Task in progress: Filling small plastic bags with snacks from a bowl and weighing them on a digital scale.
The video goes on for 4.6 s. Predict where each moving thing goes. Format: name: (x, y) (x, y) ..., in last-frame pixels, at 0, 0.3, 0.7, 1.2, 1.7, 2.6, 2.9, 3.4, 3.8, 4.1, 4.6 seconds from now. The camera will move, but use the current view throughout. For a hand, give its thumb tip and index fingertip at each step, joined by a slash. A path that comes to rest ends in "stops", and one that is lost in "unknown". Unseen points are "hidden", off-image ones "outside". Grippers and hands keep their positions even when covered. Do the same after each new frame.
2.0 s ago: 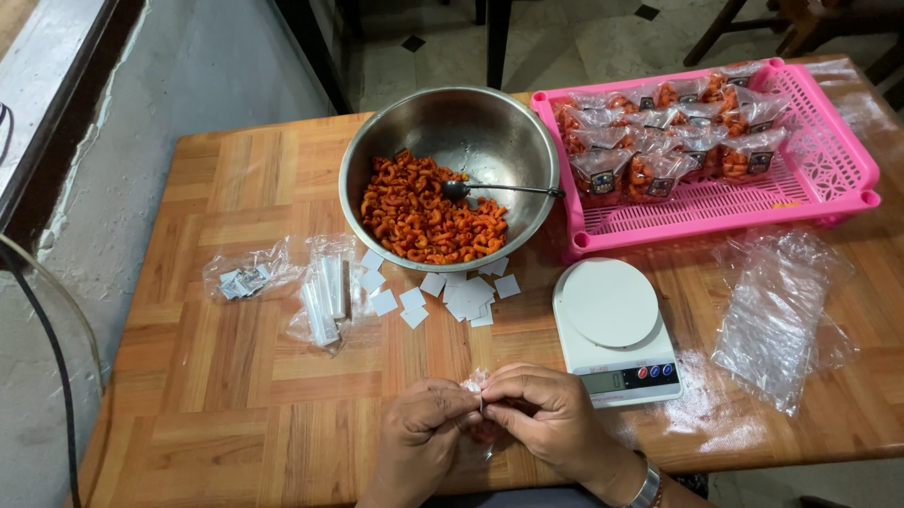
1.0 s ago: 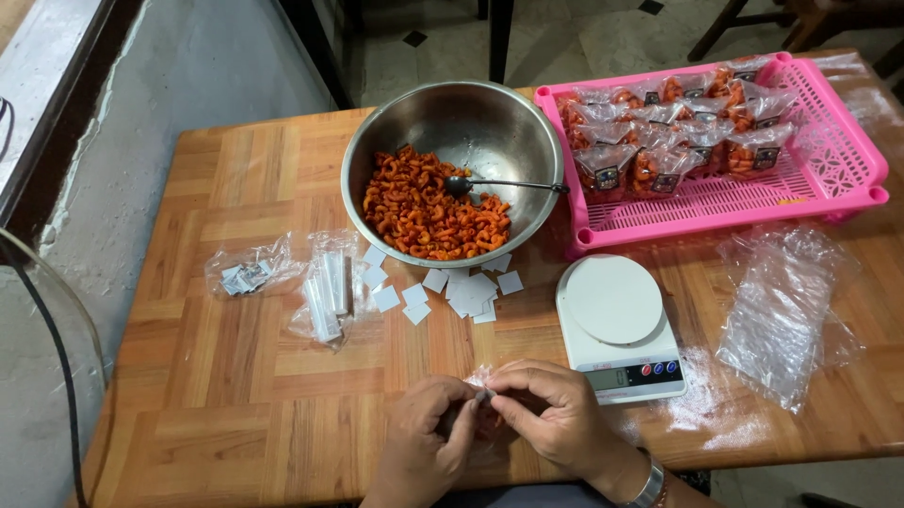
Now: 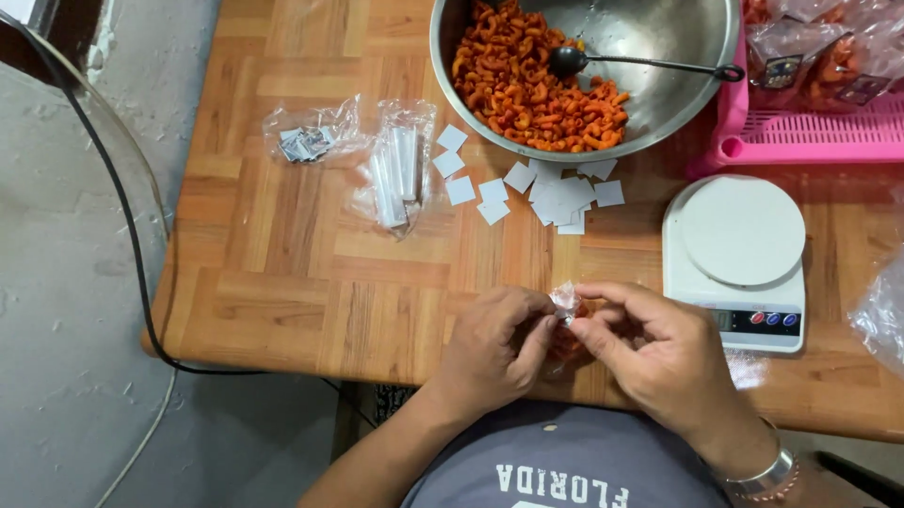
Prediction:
small filled snack bag: (568, 325) (567, 328) (589, 326) (584, 322) (574, 319) (575, 313) (577, 320) (619, 338) outside outside outside
small black label sticker: (566, 316) (569, 318) (602, 320) (603, 322) (578, 326) (563, 320) (562, 327) (704, 243) (842, 161) outside outside
left hand: (552, 317)/(551, 315) (556, 328)/(561, 326) (577, 340)/(581, 335) (575, 341)/(566, 329) (576, 342)/(559, 333) (567, 329)/(557, 311) (569, 343)/(568, 314) (585, 373)/(578, 310) (589, 349)/(594, 342) (585, 342)/(592, 340) (591, 326)/(588, 336)
right hand: (578, 329)/(574, 294) (578, 331)/(575, 321) (624, 330)/(624, 291) (617, 327)/(609, 311) (588, 322)/(594, 320) (576, 330)/(588, 290) (572, 340)/(571, 276) (615, 357)/(609, 315) outside outside outside

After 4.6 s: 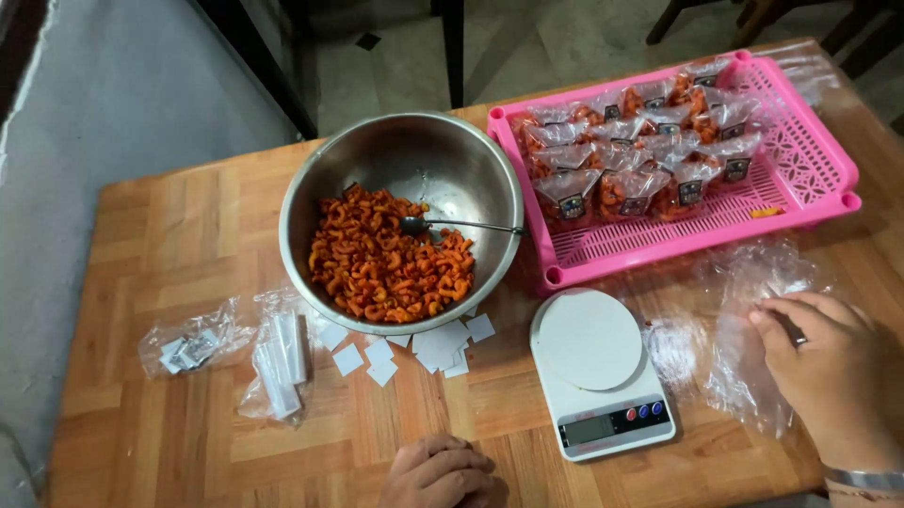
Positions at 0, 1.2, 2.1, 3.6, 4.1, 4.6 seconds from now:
small clear plastic bag: hidden (492, 495) (440, 476) (445, 457) (449, 466) (458, 435)
left hand: (488, 466)/(491, 475) (477, 490)/(469, 465) (393, 458)/(394, 425) (381, 448)/(375, 452) (378, 441)/(373, 451) (384, 450)/(371, 437)
right hand: (764, 312)/(767, 306) (518, 458)/(506, 473) (493, 474)/(491, 487) (514, 449)/(511, 445) (518, 434)/(537, 438) (531, 420)/(527, 399)

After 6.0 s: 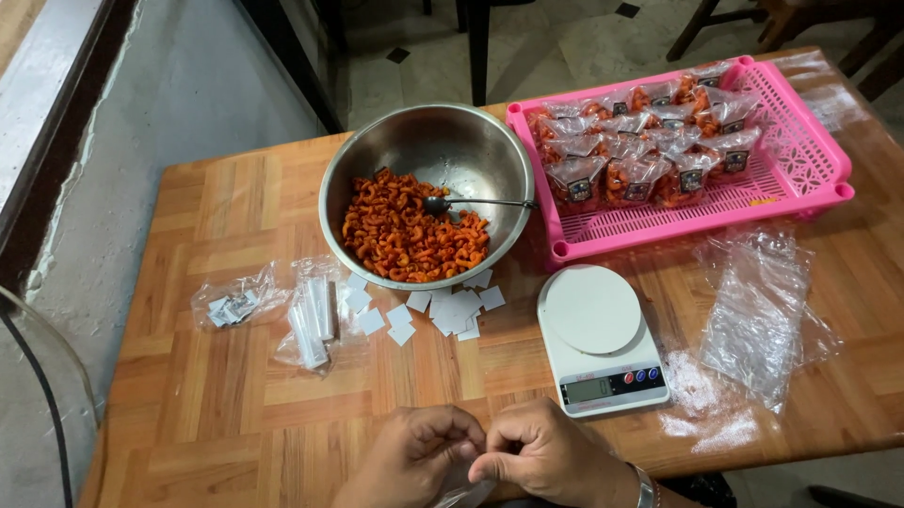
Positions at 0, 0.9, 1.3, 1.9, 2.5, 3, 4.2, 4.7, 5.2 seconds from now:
small clear plastic bag: (466, 483) (470, 394) (458, 394) (476, 403) (469, 404) (469, 438) (482, 405) (480, 404) (469, 441)
left hand: (478, 445)/(481, 452) (493, 462)/(484, 463) (462, 436)/(447, 457) (484, 436)/(477, 448) (462, 443)/(467, 452) (445, 446)/(446, 465) (470, 426)/(470, 427) (438, 429)/(449, 429) (444, 438)/(461, 427)
right hand: (467, 475)/(505, 470) (469, 473)/(492, 464) (469, 453)/(506, 458) (487, 431)/(489, 442) (480, 449)/(479, 473) (509, 460)/(497, 475) (489, 425)/(498, 434) (509, 418)/(480, 405) (490, 444)/(491, 446)

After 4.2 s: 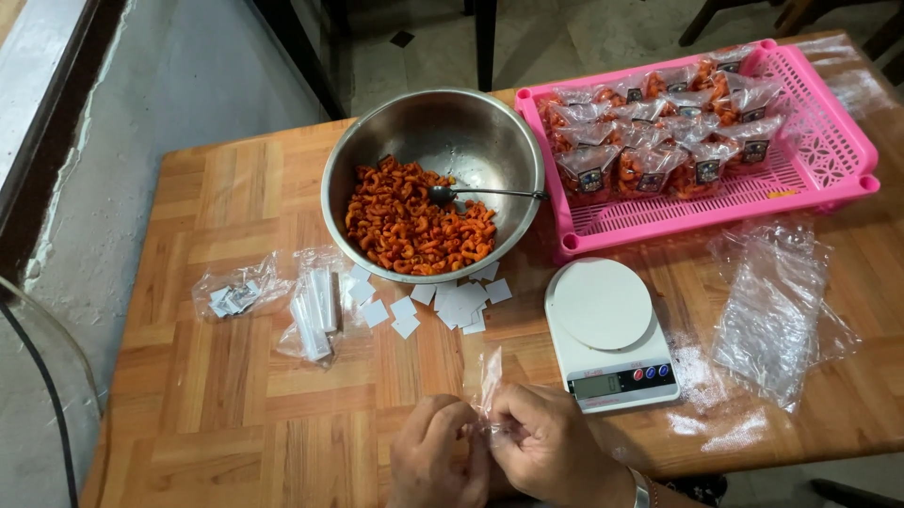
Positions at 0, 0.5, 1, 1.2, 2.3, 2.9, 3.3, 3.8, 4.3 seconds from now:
small clear plastic bag: (487, 402) (486, 402) (475, 439) (481, 456) (467, 472) (464, 475) (462, 481) (455, 474) (454, 404)
left hand: (475, 424)/(475, 424) (442, 425)/(453, 426) (448, 436)/(465, 425) (468, 483)/(494, 444) (446, 465)/(447, 460) (442, 480)/(441, 471) (434, 494)/(444, 461) (450, 453)/(454, 445) (464, 453)/(497, 370)
right hand: (495, 423)/(503, 432) (515, 416)/(485, 403) (496, 444)/(496, 446) (499, 465)/(525, 465) (487, 482)/(493, 479) (481, 476)/(481, 479) (485, 502)/(489, 494) (487, 497)/(482, 494) (489, 430)/(424, 408)

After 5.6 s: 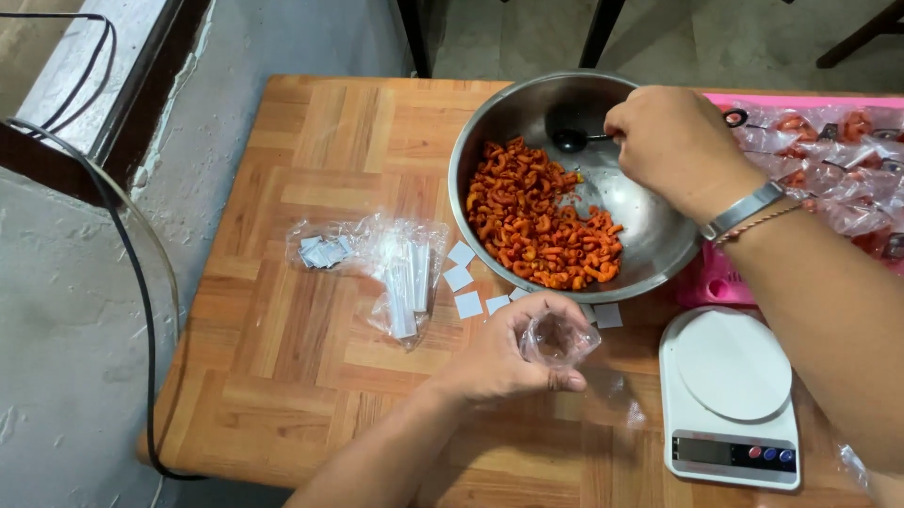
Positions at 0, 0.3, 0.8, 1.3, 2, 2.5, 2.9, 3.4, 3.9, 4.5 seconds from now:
small clear plastic bag: (562, 343) (561, 339) (563, 340) (536, 306) (534, 270) (510, 278) (516, 283) (513, 280) (512, 278) (510, 271)
black long-handled spoon: (621, 135) (610, 175) (610, 200) (641, 190) (618, 226) (674, 193) (620, 221) (628, 208) (629, 226) (603, 230)
left hand: (587, 386)/(586, 323) (586, 382)/(583, 316) (585, 382)/(583, 323) (573, 343)/(562, 287) (569, 303)/(565, 245) (546, 308)/(540, 266) (551, 315)/(547, 269) (547, 315)/(542, 264) (543, 315)/(528, 248) (544, 308)/(538, 255)
right hand: (630, 138)/(618, 142) (608, 175)/(594, 186) (612, 197)/(600, 202) (646, 186)/(630, 190) (660, 206)/(623, 222) (675, 213)/(674, 224) (612, 220)/(607, 233) (631, 204)/(624, 215) (629, 222)/(622, 218) (617, 216)/(610, 226)

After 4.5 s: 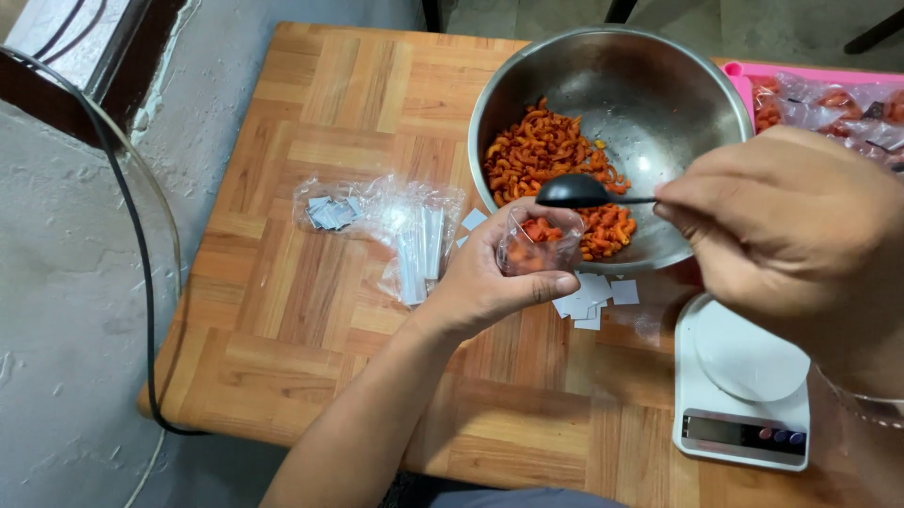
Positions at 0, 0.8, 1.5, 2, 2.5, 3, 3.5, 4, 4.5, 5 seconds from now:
black long-handled spoon: (658, 199) (641, 182) (676, 178) (590, 249) (640, 213) (705, 165) (641, 197) (680, 180) (608, 225) (653, 173)
left hand: (575, 283)/(569, 227) (571, 286)/(567, 233) (572, 288)/(569, 236) (575, 289)/(567, 238) (575, 286)/(573, 226) (577, 288)/(569, 238) (574, 290)/(565, 238) (578, 292)/(571, 239) (578, 291)/(567, 224) (583, 303)/(573, 244)
right hand: (670, 185)/(662, 196) (642, 184)/(635, 204) (688, 170)/(669, 179) (656, 227)/(601, 247) (664, 187)/(649, 216) (716, 189)/(707, 195) (641, 195)/(632, 200) (683, 170)/(670, 171) (629, 190)/(611, 220) (676, 178)/(666, 175)

